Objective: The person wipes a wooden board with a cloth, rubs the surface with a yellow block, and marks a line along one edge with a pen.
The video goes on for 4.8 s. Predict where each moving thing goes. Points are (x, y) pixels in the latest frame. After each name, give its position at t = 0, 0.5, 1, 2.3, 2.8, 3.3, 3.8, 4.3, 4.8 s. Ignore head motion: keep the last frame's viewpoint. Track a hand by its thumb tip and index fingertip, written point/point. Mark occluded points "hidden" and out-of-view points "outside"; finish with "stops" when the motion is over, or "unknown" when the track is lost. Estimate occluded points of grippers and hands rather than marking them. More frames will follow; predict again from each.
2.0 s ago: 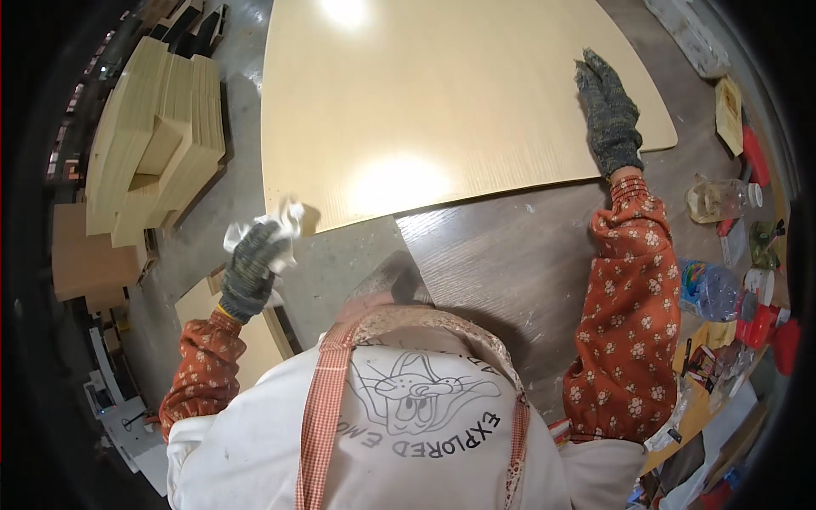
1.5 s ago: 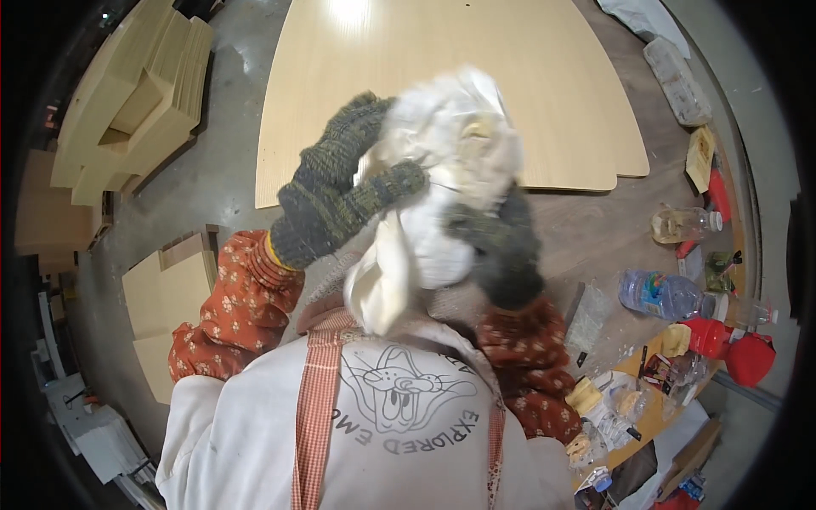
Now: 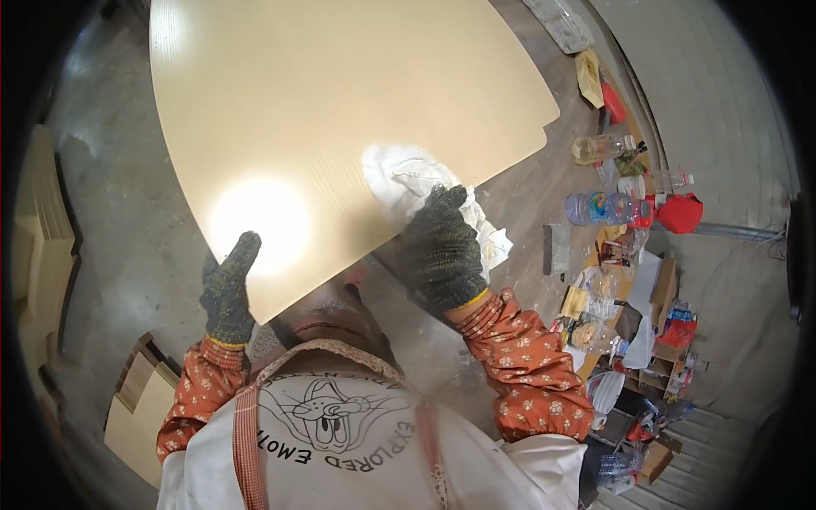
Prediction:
light wooden board: (344, 115) (336, 124) (326, 128) (308, 126) (320, 112) (323, 119) (325, 124) (335, 117) (341, 120)
white cloth: (418, 189) (509, 142) (473, 135) (322, 246) (397, 197) (433, 178) (333, 281) (279, 325) (370, 294)
left hand: (240, 252)/(256, 238) (236, 247)/(246, 232) (232, 250)/(235, 236) (266, 226)/(274, 213) (277, 210)/(291, 205) (277, 223)/(289, 208) (277, 240)/(278, 213) (268, 242)/(278, 209) (253, 241)/(269, 214)
right hand: (438, 206)/(447, 179) (490, 170)/(492, 138) (467, 159)/(455, 129) (317, 295)/(300, 261) (364, 262)/(381, 223) (424, 235)/(445, 193) (353, 325)/(342, 290) (283, 337)/(279, 326) (371, 319)/(378, 305)

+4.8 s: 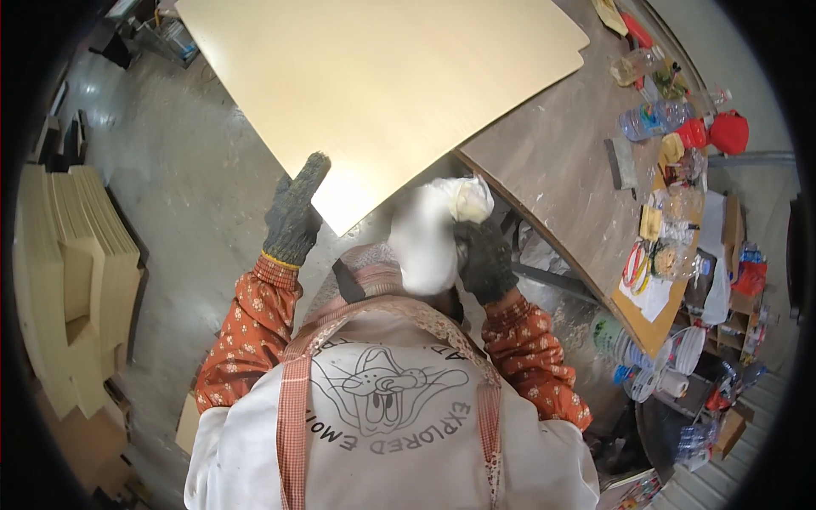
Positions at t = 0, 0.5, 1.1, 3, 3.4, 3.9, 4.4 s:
light wooden board: (376, 70) (379, 73) (383, 67) (367, 34) (375, 57) (376, 51) (377, 50)
white cloth: (433, 229) (485, 167) (484, 153) (543, 71) stops
flat gray block: (621, 163) (621, 163) (621, 163) (643, 164) (647, 176) stops
left hand: (312, 193)/(324, 163) (310, 196)/(317, 164) (311, 198)/(312, 166) (244, 210)/(231, 186) (233, 201)/(239, 184) (252, 198)/(256, 179) (285, 204)/(270, 173)
right hand: (435, 242)/(440, 228) (470, 200)/(480, 184) (521, 154)/(526, 121) (631, 171)/(650, 152) (589, 193)/(592, 173) (558, 270)/(558, 257) (572, 202)/(573, 177)

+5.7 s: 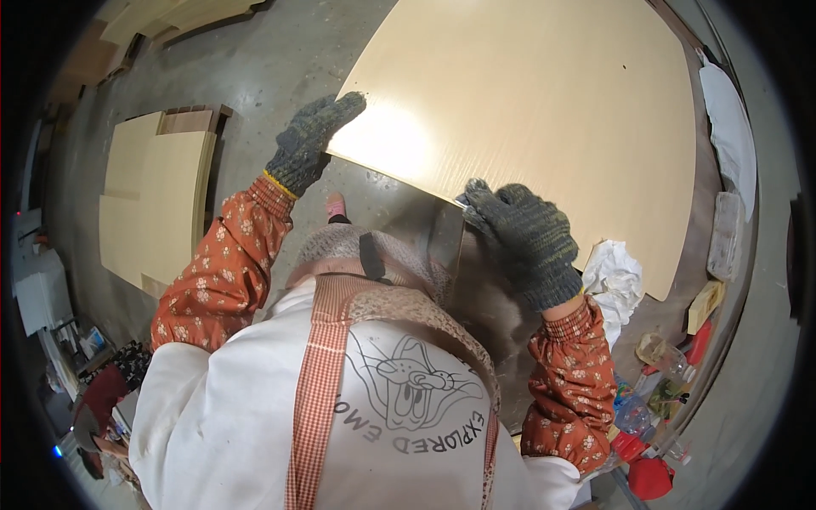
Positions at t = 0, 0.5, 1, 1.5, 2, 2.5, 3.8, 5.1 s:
black pen-like tool: (465, 204) (471, 212) (459, 205) (448, 198) (446, 200) (399, 176) (381, 172) (382, 177)
left hand: (343, 136)/(360, 104) (343, 134)/(360, 106) (340, 136)/(357, 105) (343, 135)/(362, 105) (341, 135)/(358, 105) (356, 140)/(370, 98) (361, 138)/(381, 105) (364, 144)/(384, 112)
right hand: (484, 217)/(479, 194) (493, 225)/(484, 198) (482, 215)/(472, 192) (474, 210)/(462, 185) (461, 209)/(447, 183) (423, 191)/(410, 161) (407, 184)/(377, 151) (409, 191)/(386, 161)

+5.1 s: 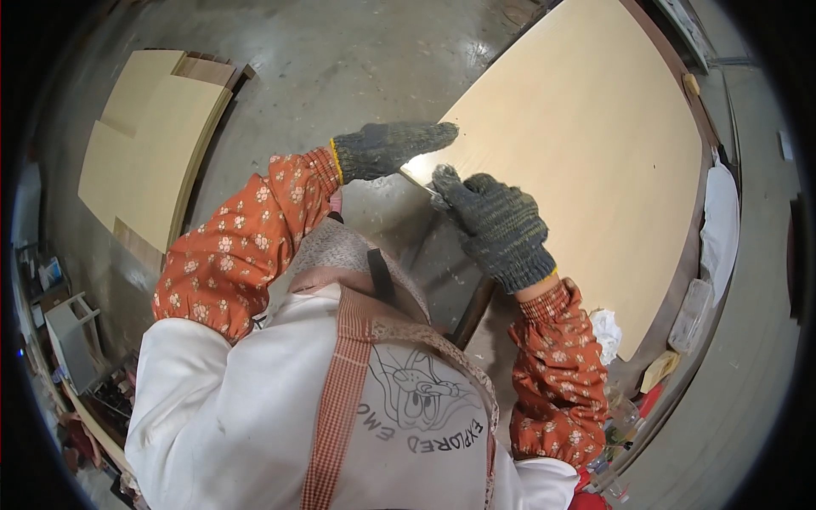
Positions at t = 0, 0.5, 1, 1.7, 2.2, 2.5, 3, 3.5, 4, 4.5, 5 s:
light wooden board: (584, 172) (584, 176) (574, 192) (578, 178) (575, 177) (579, 176) (577, 175) (579, 177) (582, 190) (587, 205) (582, 196)
black pen-like tool: (435, 194) (433, 203) (542, 291) (481, 234) (475, 230) (465, 219) (466, 227) (431, 200) (494, 275) (536, 332) (523, 314)
left hand: (423, 156)/(450, 132) (406, 155)/(448, 146) (403, 151)/(454, 151) (398, 141)/(443, 130) (391, 151)/(445, 135) (401, 144)/(450, 135) (403, 146)/(448, 137) (413, 151)/(452, 139) (411, 162)/(452, 146) (401, 167)/(456, 183) (407, 166)/(457, 182)
right hand: (460, 216)/(447, 181) (461, 227)/(444, 187) (548, 298)/(551, 276) (484, 242)/(486, 228) (477, 241)/(476, 218) (462, 226)/(468, 214) (474, 239)/(466, 206) (445, 215)/(446, 202) (421, 241)/(423, 218) (517, 335)/(525, 325) (519, 304)/(528, 297)

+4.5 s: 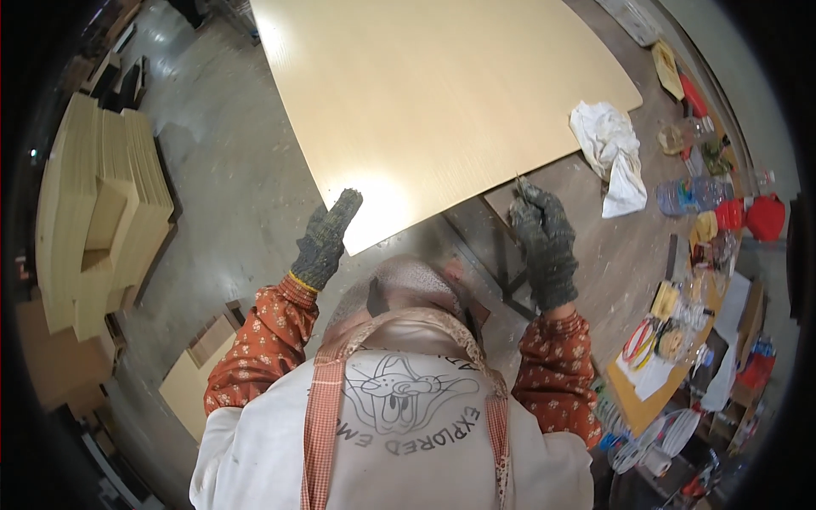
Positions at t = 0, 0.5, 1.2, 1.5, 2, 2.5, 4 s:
light wooden board: (433, 83) (423, 83) (422, 93) (416, 91) (415, 82) (419, 84) (430, 84)
white cloth: (609, 153) (609, 153) (609, 153) (609, 153) (609, 153) (609, 153) (505, 189)
black pen-like tool: (519, 186) (498, 191) (465, 200) (503, 202) (552, 206) (588, 210) (609, 227)
left hand: (331, 236)/(360, 198) (335, 231)/(362, 197) (336, 236)/(365, 199) (350, 238)/(361, 205) (325, 241)/(348, 205) (332, 244)/(329, 210) (341, 213)/(339, 194)
right hand: (526, 207)/(523, 194) (500, 190)/(500, 178) (442, 229)/(444, 213) (401, 233)/(415, 223) (495, 190)/(498, 162) (589, 228)/(592, 208) (505, 223)/(516, 185)

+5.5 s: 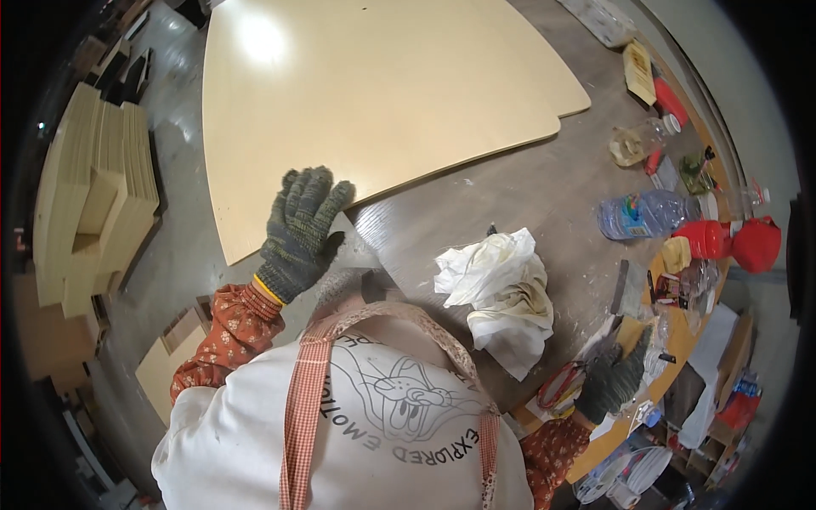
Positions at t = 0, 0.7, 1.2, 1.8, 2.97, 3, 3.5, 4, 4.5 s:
yellow block: (629, 334) (415, 201) (415, 201) (458, 190) (483, 200) (483, 200) (454, 199) (373, 218) (449, 193)
left hand: (333, 235)/(345, 185) (323, 221)/(340, 184) (333, 246)/(344, 189) (336, 248)/(346, 191) (332, 247)/(345, 192) (332, 246)/(345, 192) (320, 245)/(336, 200) (325, 239)/(331, 197) (323, 240)/(330, 199)
right hand: (614, 344)/(642, 328) (427, 225)/(437, 186) (421, 216)/(442, 179) (448, 204)/(470, 168) (510, 218)/(498, 194) (511, 219)/(495, 196) (440, 206)/(491, 198) (372, 253)/(381, 215) (450, 200)/(468, 167)

